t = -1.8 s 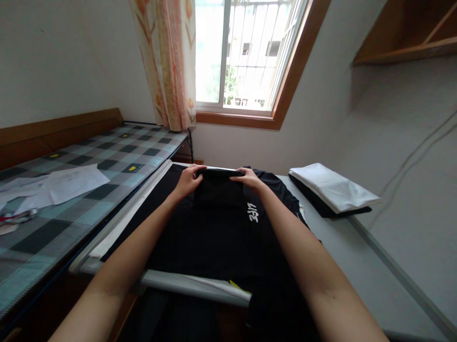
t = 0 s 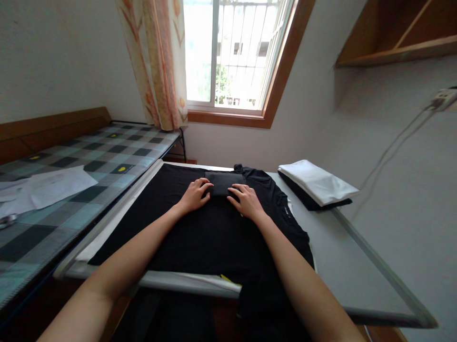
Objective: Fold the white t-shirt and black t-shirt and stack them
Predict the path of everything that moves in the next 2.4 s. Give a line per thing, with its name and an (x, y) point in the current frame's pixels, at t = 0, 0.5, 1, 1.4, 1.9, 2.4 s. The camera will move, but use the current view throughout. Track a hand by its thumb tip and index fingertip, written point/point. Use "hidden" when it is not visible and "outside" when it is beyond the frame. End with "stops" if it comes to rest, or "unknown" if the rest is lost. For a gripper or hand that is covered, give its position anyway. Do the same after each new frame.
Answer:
folded black t-shirt: (224, 184) (224, 184) (224, 183) (260, 174) (323, 170) (320, 174)
left hand: (209, 194)/(213, 188) (214, 199)/(220, 195) (216, 194)/(221, 191) (206, 183)/(205, 190) (210, 189)/(205, 196) (209, 190)/(206, 195)
right hand: (229, 197)/(228, 189) (230, 196)/(230, 195) (227, 194)/(219, 188) (265, 158)/(262, 153) (310, 168)/(307, 170) (309, 175)/(307, 172)

